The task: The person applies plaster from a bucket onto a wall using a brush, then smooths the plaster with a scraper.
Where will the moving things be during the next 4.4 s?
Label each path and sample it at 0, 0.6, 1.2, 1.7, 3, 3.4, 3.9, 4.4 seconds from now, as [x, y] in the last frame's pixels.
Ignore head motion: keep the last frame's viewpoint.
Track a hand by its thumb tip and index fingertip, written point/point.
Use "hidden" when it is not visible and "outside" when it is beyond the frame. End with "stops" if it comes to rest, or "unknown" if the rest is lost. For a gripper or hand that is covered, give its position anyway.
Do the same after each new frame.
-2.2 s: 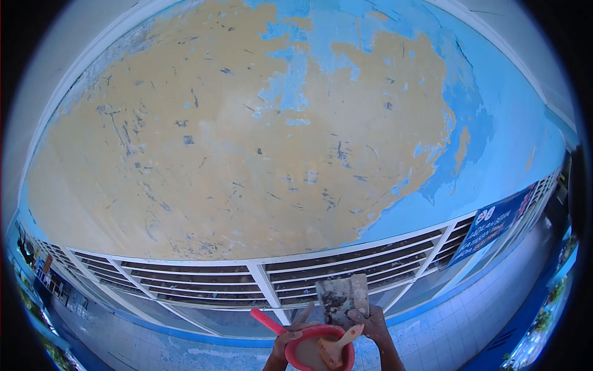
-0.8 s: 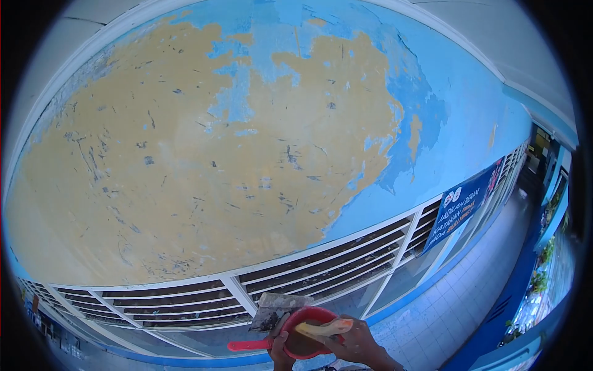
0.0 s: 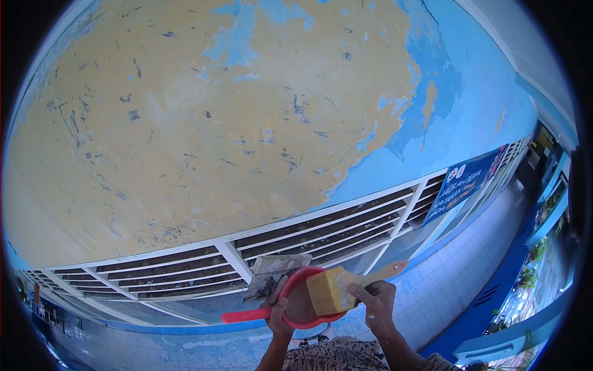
red plastic dipper with handle: [304, 299] [308, 297] [281, 282] [269, 296] [232, 310] [257, 297] [244, 309] [255, 314]
wooden-handled paintbrush: [347, 286] [355, 283] [371, 32] outside [448, 14] outside [465, 122] outside
flat metal scraper: [275, 275] [281, 272] [220, 260] [216, 276] [187, 301] [206, 278] [201, 298] [211, 295]
left hand: [281, 300]/[284, 280] [288, 298]/[290, 277] [235, 289]/[240, 264] [224, 304]/[230, 287] [240, 306]/[238, 287] [244, 295]/[245, 274] [243, 294]/[248, 272] [229, 303]/[234, 280]
right hand: [352, 288]/[352, 287] [365, 285]/[360, 284] [389, 41]/[383, 32] outside [445, 14]/[450, 19] [246, 2]/outside [462, 116]/[463, 120] [323, 14]/outside

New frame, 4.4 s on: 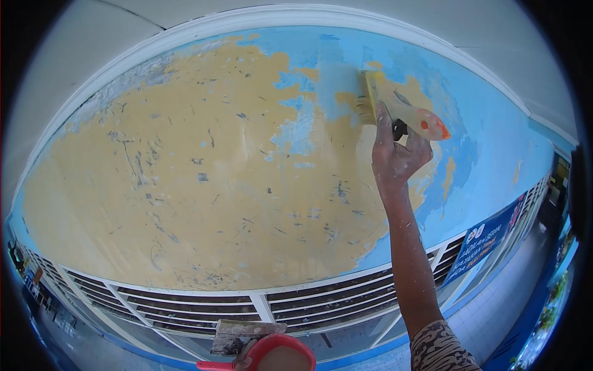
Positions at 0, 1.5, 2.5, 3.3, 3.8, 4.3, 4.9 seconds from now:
red plastic dipper with handle: [281, 357] [319, 368] [280, 309] [263, 267] [277, 264] [281, 266] [295, 284]
wooden-handled paintbrush: [394, 108] [336, 362] [280, 290] [264, 246] [280, 244] [284, 249] [311, 269]
flat metal scraper: [243, 337] [310, 335] [422, 250] [373, 237] [349, 268] [405, 272] [370, 310]
left hand: [260, 345]/[266, 327] [296, 353]/[311, 340] [220, 322]/[243, 302] [199, 259]/[234, 259] [237, 259]/[251, 262] [235, 256]/[251, 261] [255, 279]/[271, 279]
right hand: [368, 124]/[374, 109] [337, 351]/[335, 344] [433, 252]/[436, 238] [371, 243]/[376, 227] [346, 292]/[331, 270] [403, 272]/[405, 260] [362, 281]/[356, 274]

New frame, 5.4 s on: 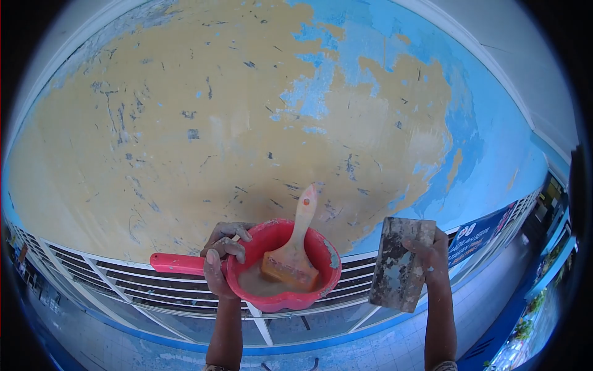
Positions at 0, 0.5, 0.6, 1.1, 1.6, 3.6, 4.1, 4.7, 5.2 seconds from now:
red plastic dipper with handle: [284, 268] [256, 223] [249, 219] [241, 218] [237, 220] [234, 223] [235, 224] [216, 228] [215, 226]
wooden-handled paintbrush: [295, 249] [262, 200] [259, 196] [253, 199] [250, 200] [248, 200] [246, 200] [226, 153] [226, 154]
flat metal scraper: [403, 263] [388, 159] [375, 157] [363, 147] [350, 153] [392, 68] [415, 247] outside outside
left hand: [207, 252]/[244, 260] [167, 205]/[218, 216] [160, 198]/[212, 208] [166, 208]/[205, 211] [160, 212]/[202, 212] [161, 215]/[201, 214] [165, 215]/[198, 215] [165, 201]/[193, 207] [163, 203]/[191, 206]
right hand: [408, 241]/[407, 233] [368, 188]/[358, 156] [354, 185]/[341, 154] [337, 174]/[326, 144] [325, 175]/[315, 150] [370, 94]/[355, 54] [438, 235]/[439, 224] [354, 367]/[358, 358] outside

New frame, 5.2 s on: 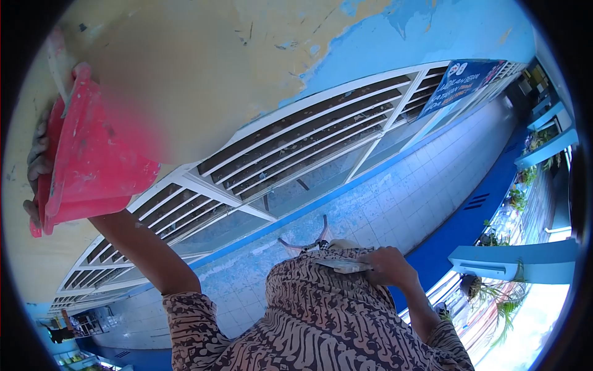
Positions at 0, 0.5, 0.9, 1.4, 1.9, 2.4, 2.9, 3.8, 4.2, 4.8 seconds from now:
red plastic dipper with handle: [95, 158] [97, 153] [80, 156] [72, 161] [72, 156] [72, 159] [74, 158] [62, 159] [56, 210] [120, 304]
wooden-handled paintbrush: [59, 74] [91, 124] [81, 112] [71, 117] [74, 115] [73, 116] [73, 118] [60, 115] [48, 169] [96, 278]
flat metal scraper: [345, 264] [379, 199] outside hidden hidden hidden hidden hidden hidden hidden
left hand: [34, 192]/[53, 166] [34, 205]/[53, 178] [30, 215]/[53, 177] [27, 213]/[53, 175] [27, 215]/[55, 173] [28, 215]/[54, 173] [31, 213]/[55, 171] [21, 215]/[40, 175] [28, 264]/[38, 227] [98, 352]/[102, 317]
right hand: [368, 276]/[365, 265] [373, 205]/[375, 185] outside unknown

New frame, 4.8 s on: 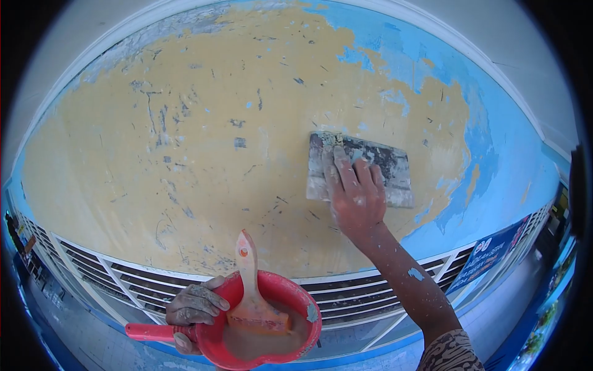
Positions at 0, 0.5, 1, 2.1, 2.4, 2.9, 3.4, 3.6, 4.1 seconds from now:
red plastic dipper with handle: [259, 322] [288, 327] [311, 305] [330, 291] [332, 283] [315, 282] [321, 291] [331, 285] [319, 281]
wooden-handled paintbrush: [253, 299] [273, 306] [298, 282] [317, 269] [318, 263] [301, 263] [306, 270] [316, 263] [305, 264]
flat metal scraper: [359, 170] [383, 121] [386, 152] [386, 99] [387, 62] [386, 36] [389, 58] [387, 57] [377, 31]
left hand: [176, 337]/[211, 322] [208, 357]/[234, 326] [241, 341]/[262, 311] [274, 336]/[290, 299] [273, 328]/[290, 292] [257, 328]/[277, 290] [261, 331]/[279, 296] [270, 330]/[289, 294] [267, 324]/[282, 287]
right hand: [336, 173]/[333, 158] [358, 133]/[357, 110] [366, 166]/[364, 140] [365, 96]/[361, 78] [364, 69]/[361, 55] [360, 41]/[358, 28] [365, 61]/[360, 49] [366, 61]/[361, 51] [353, 37]/[351, 30]

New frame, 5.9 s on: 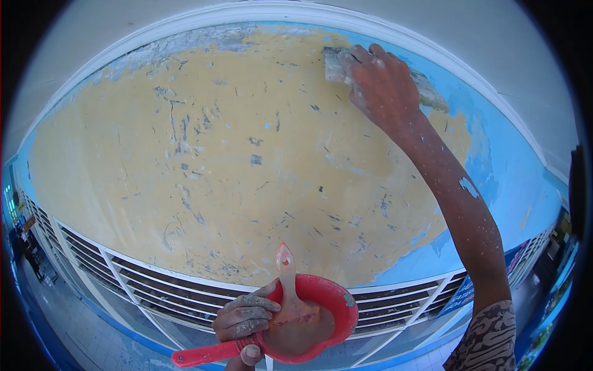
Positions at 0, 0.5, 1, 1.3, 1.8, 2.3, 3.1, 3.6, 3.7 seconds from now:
red plastic dipper with handle: [305, 318] [319, 316] [323, 307] [326, 302] [339, 266] [346, 220] [334, 221] stops
wooden-handled paintbrush: [291, 301] [306, 299] [311, 291] [314, 285] [329, 250] [337, 200] [329, 200] stops
flat metal scraper: [383, 77] [372, 63] [394, 68] [401, 79] [410, 90] [409, 75] [423, 98] [425, 90] [425, 92]
left hand: [253, 355]/[269, 321] [264, 349]/[281, 318] unknown
right hand: [357, 73]/[356, 64] [348, 66]/[346, 60] [365, 68]/[364, 61] [378, 80]/[377, 71] [384, 91]/[385, 81] [387, 87]/[390, 76] [409, 103]/[396, 77] [416, 89]/[400, 67] [417, 93]/[404, 73]

